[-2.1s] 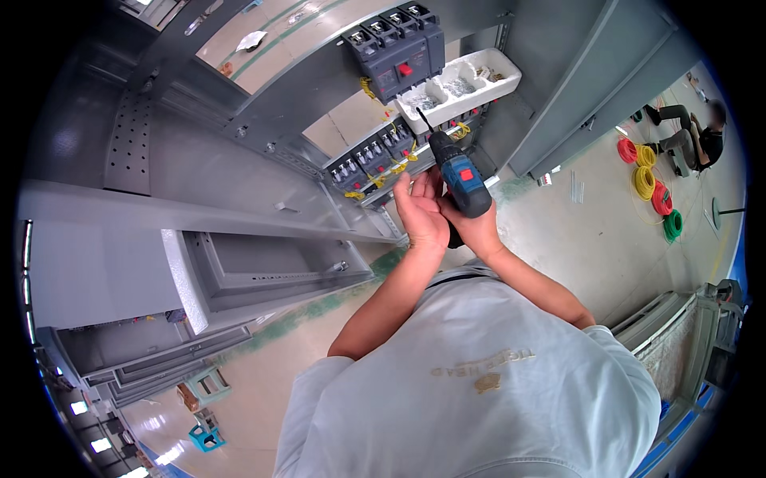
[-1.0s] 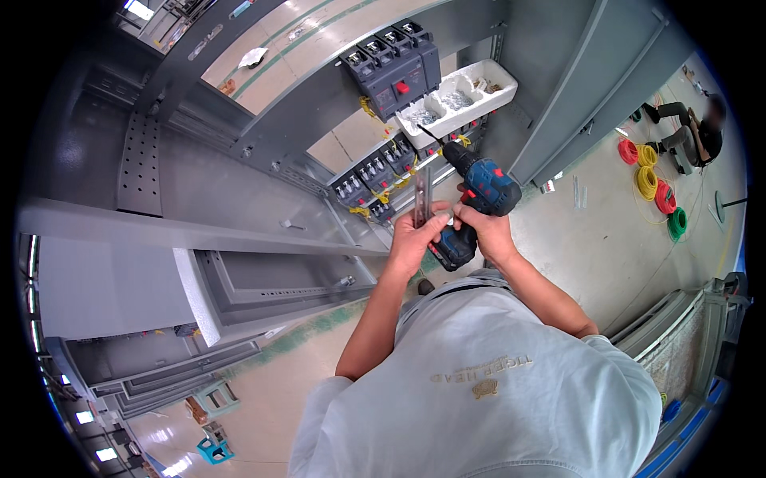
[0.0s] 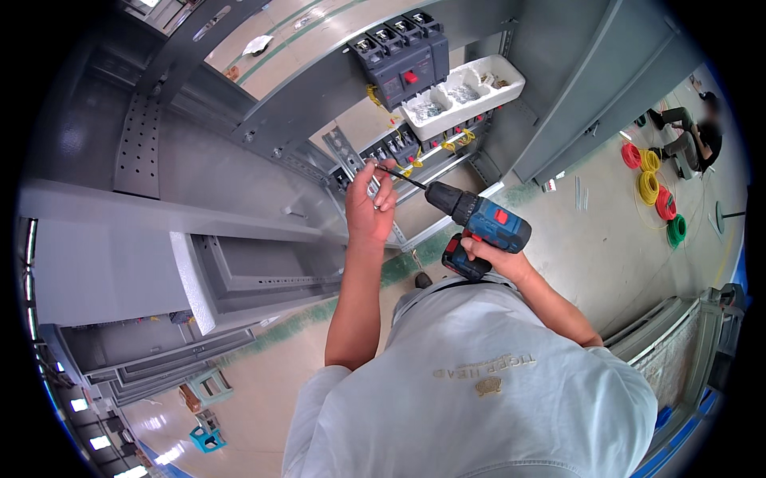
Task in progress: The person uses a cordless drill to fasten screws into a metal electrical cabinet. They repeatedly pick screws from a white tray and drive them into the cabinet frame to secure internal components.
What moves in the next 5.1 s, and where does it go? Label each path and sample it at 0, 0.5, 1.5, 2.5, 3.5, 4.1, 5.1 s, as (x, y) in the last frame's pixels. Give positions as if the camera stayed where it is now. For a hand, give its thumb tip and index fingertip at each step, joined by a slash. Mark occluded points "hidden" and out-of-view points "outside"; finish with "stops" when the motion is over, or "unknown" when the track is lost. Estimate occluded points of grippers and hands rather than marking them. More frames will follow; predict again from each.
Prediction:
blue and black cordless drill: (481, 223) (481, 224) (489, 203) (487, 195) (484, 202) (483, 206) (485, 196)
short slotted metal rail: (352, 163) (351, 159) (332, 154) (351, 156) (354, 167) (338, 157) (361, 169)
small silver screw: (378, 167) (380, 168) (391, 149) (383, 141) (378, 152) (375, 158) (392, 144)
left hand: (367, 166)/(373, 164) (371, 167)/(376, 165) (329, 153)/(342, 147) (349, 153)/(353, 153) (357, 154)/(376, 160) (365, 155)/(373, 156) (355, 163)/(374, 168)
right hand: (466, 243)/(469, 240) (466, 245)/(469, 238) (475, 225)/(466, 209) (473, 219)/(465, 201) (470, 225)/(460, 208) (467, 230)/(460, 214) (469, 219)/(460, 202)

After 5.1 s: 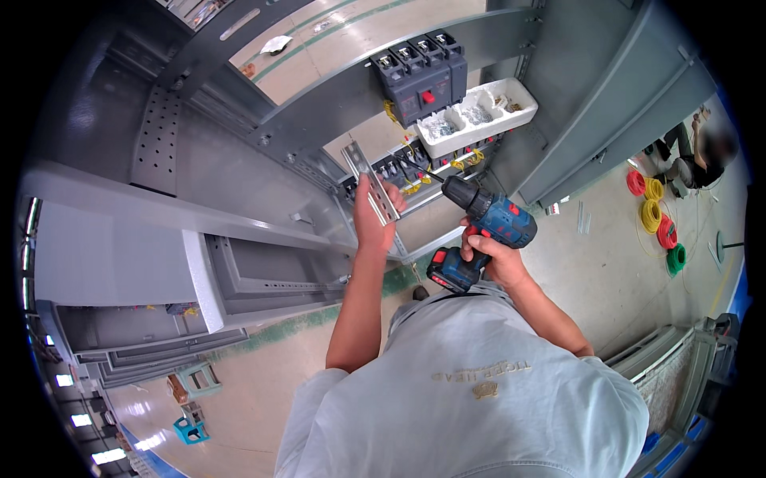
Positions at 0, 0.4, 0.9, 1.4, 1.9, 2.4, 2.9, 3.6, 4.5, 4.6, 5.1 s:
blue and black cordless drill: (490, 219) (492, 216) (489, 215) (429, 181) (415, 177) (413, 174) (407, 176) (404, 177) (399, 181) (394, 182) (384, 187)
short slotted metal rail: (371, 183) (344, 157) (324, 121) stops
small silver screw: (403, 161) (407, 157) (403, 158) (351, 116) (343, 110) stops
left hand: (366, 176)/(384, 183) (346, 157)/(351, 160) (321, 121)/(333, 123) stops
right hand: (472, 239)/(465, 222) (476, 238)/(468, 221) (471, 238)/(464, 220) (416, 204)/(420, 192) (402, 196)/(408, 181) (400, 194)/(407, 181) (400, 196)/(406, 179) (399, 195)/(403, 177) (397, 196)/(404, 178) (397, 196)/(404, 180) (388, 202)/(395, 183)

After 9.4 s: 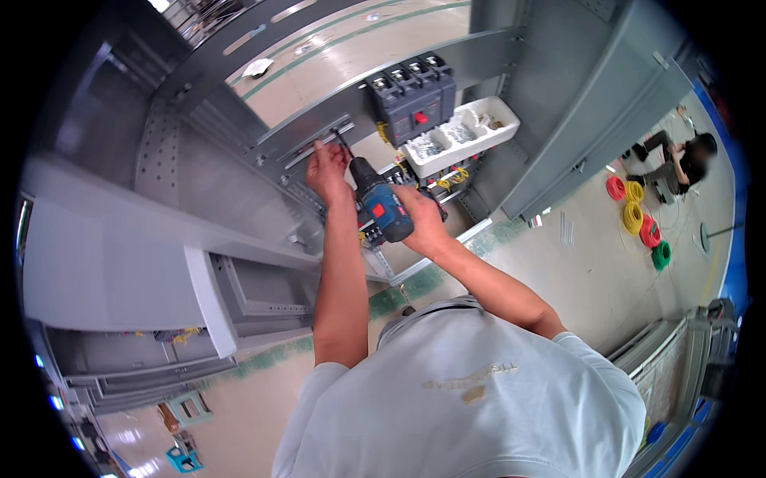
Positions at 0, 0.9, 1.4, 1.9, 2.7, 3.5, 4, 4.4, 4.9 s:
blue and black cordless drill: (382, 204) (547, 254) (556, 243) (550, 240) (549, 237) (502, 234) (479, 252) (462, 241) (372, 222)
small silver screw: hidden hidden hidden hidden (458, 124) (411, 200) (384, 231) (369, 197) (309, 150)
left hand: (314, 142)/(328, 145) (454, 139)/(453, 135) (448, 143)/(446, 143) (447, 144)/(445, 144) (456, 130)/(455, 128) (401, 199)/(407, 196) (378, 225)/(384, 225) (357, 194)/(368, 193) (305, 155)/(318, 148)
right hand: (390, 218)/(390, 190) (537, 267)/(541, 264) (547, 256)/(550, 255) (546, 256)/(547, 247) (542, 251)/(545, 244) (495, 258)/(495, 247) (476, 277)/(473, 266) (450, 270)/(448, 256) (379, 231)/(375, 203)

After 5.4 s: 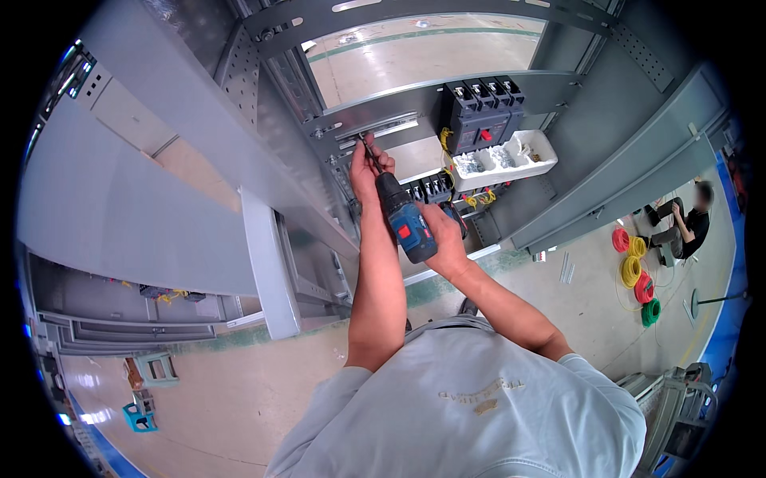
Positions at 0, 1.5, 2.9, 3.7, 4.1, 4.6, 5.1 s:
blue and black cordless drill: (406, 221) (401, 223) (536, 315) (573, 304) (570, 290) (583, 271) (593, 268)
small silver screw: hidden hidden hidden hidden hidden (537, 165) (543, 212)
left hand: (357, 142)/(370, 135) (359, 144)/(371, 138) (477, 203)/(476, 205) (487, 166)/(487, 157) (487, 160)/(485, 161) (531, 156)/(532, 154) (539, 206)/(544, 207)
right hand: (412, 233)/(416, 203) (406, 232)/(411, 215) (529, 327)/(534, 321) (567, 317)/(570, 313) (566, 302)/(569, 299) (574, 284)/(577, 280) (585, 283)/(585, 274)

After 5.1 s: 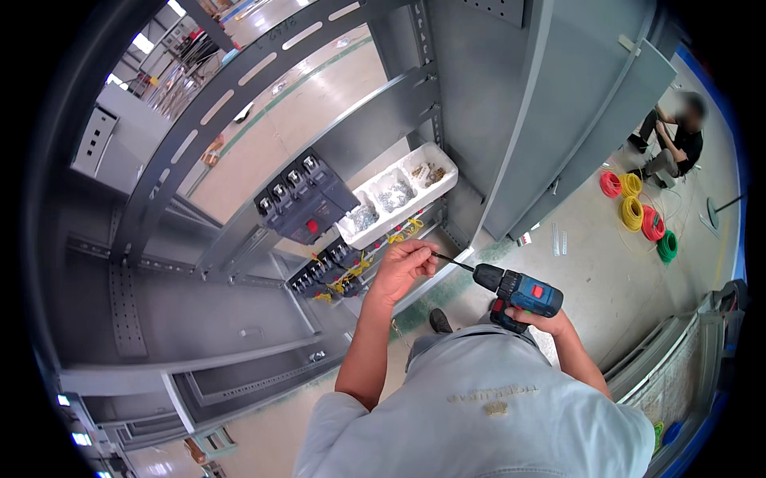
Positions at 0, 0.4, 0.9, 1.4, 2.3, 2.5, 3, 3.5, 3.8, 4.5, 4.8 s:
blue and black cordless drill: (519, 293) (538, 275) (567, 270) (577, 267) (579, 243) (594, 234) (593, 232) (582, 223) (589, 232) (588, 240) (559, 232)
long slotted metal rail: hidden hidden hidden hidden hidden hidden hidden hidden hidden (389, 156) (377, 139)
small silver screw: (432, 253) (452, 261) (489, 257) (505, 251) (497, 198) (527, 175) (527, 168) (511, 167) (515, 174) (511, 179) (473, 165)
left hand: (425, 250)/(433, 247) (447, 257)/(452, 257) (488, 249)/(489, 251) (501, 247)/(499, 250) (539, 214)/(544, 210) (575, 233)/(572, 207) unknown
right hand: (509, 315)/(509, 303) (536, 298)/(533, 286) (565, 291)/(560, 278) (575, 287)/(572, 277) (575, 269)/(562, 251) (589, 261)/(575, 242) (586, 255)/(572, 237) (576, 249)/(562, 232) (581, 256)/(566, 239) (578, 264)/(566, 245) (543, 254)/(535, 235)

